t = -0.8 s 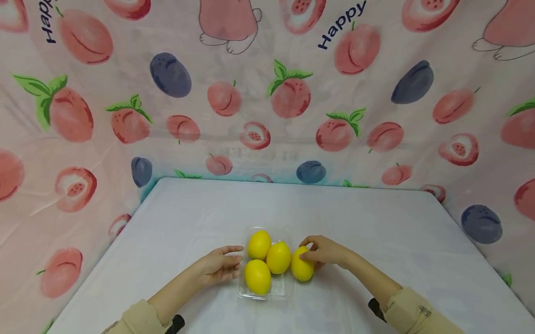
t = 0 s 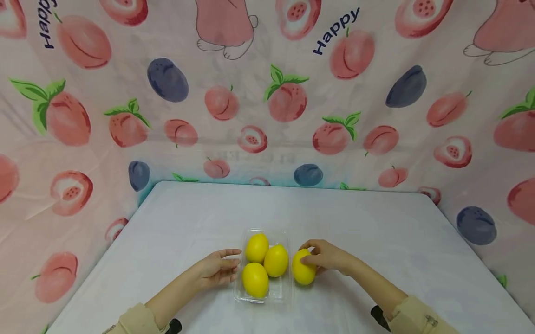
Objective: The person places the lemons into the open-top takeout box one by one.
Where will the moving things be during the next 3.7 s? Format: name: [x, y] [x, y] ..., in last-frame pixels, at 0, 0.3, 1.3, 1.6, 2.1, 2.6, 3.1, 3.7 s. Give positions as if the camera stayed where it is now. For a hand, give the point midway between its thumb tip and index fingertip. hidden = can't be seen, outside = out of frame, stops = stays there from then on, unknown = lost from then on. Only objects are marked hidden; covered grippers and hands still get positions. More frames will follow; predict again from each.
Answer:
yellow lemon: [303, 267] [306, 265] [300, 264] [293, 263] [280, 277] stops
right hand: [301, 257] [303, 256] [297, 252] [289, 252] [277, 268] [282, 274] [284, 273] [285, 268]

